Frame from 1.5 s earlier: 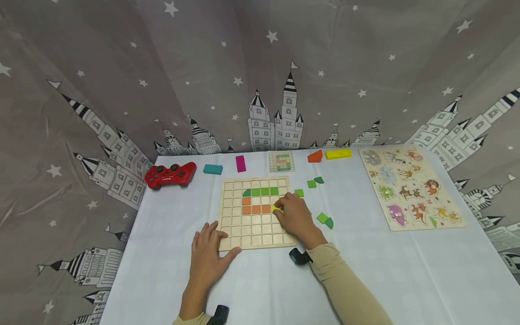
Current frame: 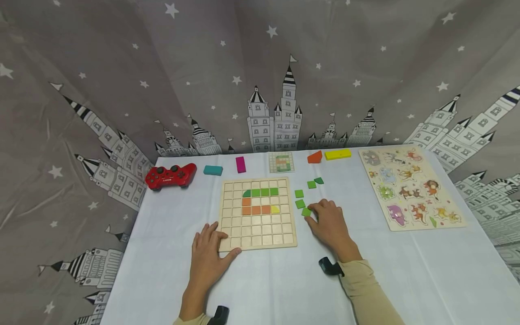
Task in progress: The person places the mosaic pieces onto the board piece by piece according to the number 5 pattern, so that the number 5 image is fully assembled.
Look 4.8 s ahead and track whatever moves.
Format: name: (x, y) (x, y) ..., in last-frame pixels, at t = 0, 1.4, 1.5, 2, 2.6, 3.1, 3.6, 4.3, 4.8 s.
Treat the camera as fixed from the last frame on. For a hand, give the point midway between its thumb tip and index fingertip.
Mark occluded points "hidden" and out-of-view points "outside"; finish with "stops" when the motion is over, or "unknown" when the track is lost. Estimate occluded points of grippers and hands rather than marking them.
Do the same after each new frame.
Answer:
light green square tile: (306, 212) (275, 217) stops
light green square tile: (322, 218) (322, 218) (322, 218) (322, 218) (322, 218) (322, 217) (322, 217) (281, 226) (276, 227)
right hand: (298, 212) (267, 217) (267, 217) (268, 218) (289, 214) (314, 219) (312, 218) (272, 227) (266, 229)

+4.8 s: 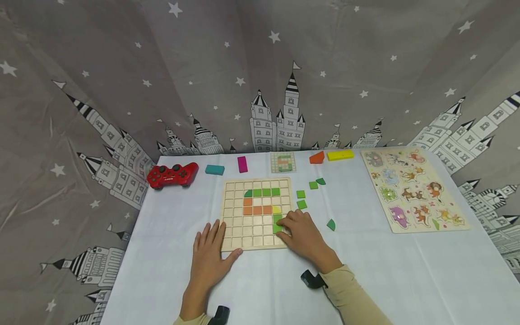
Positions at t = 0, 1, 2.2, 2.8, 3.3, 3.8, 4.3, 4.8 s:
dark green quarter-circle tile: (331, 225) (331, 225) (325, 228) (286, 238) (278, 239) stops
right hand: (267, 229) (277, 229) (314, 228) (277, 238) (270, 239) (270, 240) (283, 219) (292, 208)

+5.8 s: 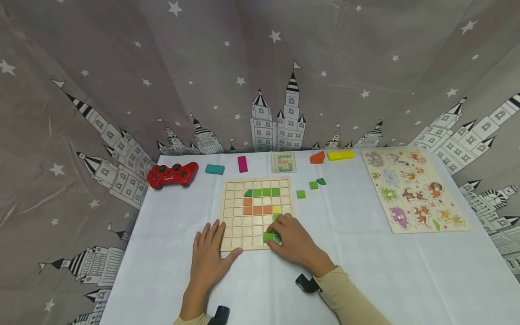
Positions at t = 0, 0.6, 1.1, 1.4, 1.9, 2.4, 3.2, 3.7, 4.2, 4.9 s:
light green square tile: (301, 194) (301, 194) (301, 194) (301, 194) (301, 195) (290, 204) (259, 241) stops
right hand: (259, 236) (259, 240) (261, 240) (275, 214) (291, 195) (279, 206) (249, 240) (248, 241) (258, 235) (303, 190)

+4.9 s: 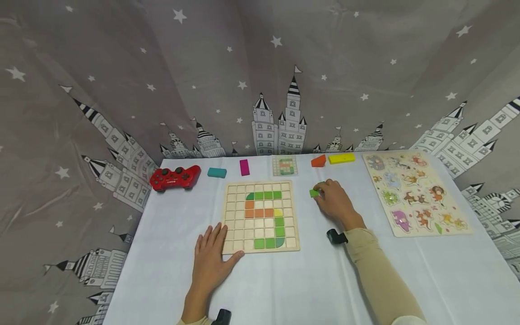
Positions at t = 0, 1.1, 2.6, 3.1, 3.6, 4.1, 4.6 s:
light green square tile: (314, 193) (291, 211) (307, 205) stops
dark green quarter-circle tile: (322, 184) (322, 184) (320, 189) (261, 234) (249, 243) stops
right hand: (304, 193) (284, 210) (309, 190) (252, 234) (240, 244) (240, 243) (251, 236)

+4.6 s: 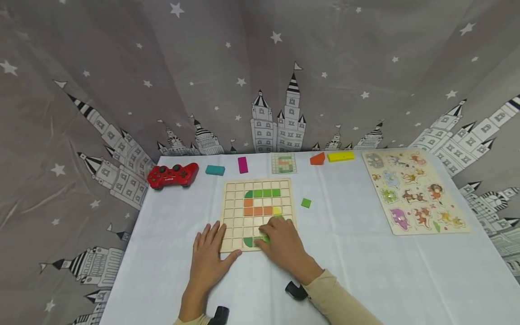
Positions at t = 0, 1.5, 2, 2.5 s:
light green square tile: (306, 203) (275, 216) (250, 231) (248, 231)
right hand: (249, 235) (266, 217) (242, 230) (239, 231)

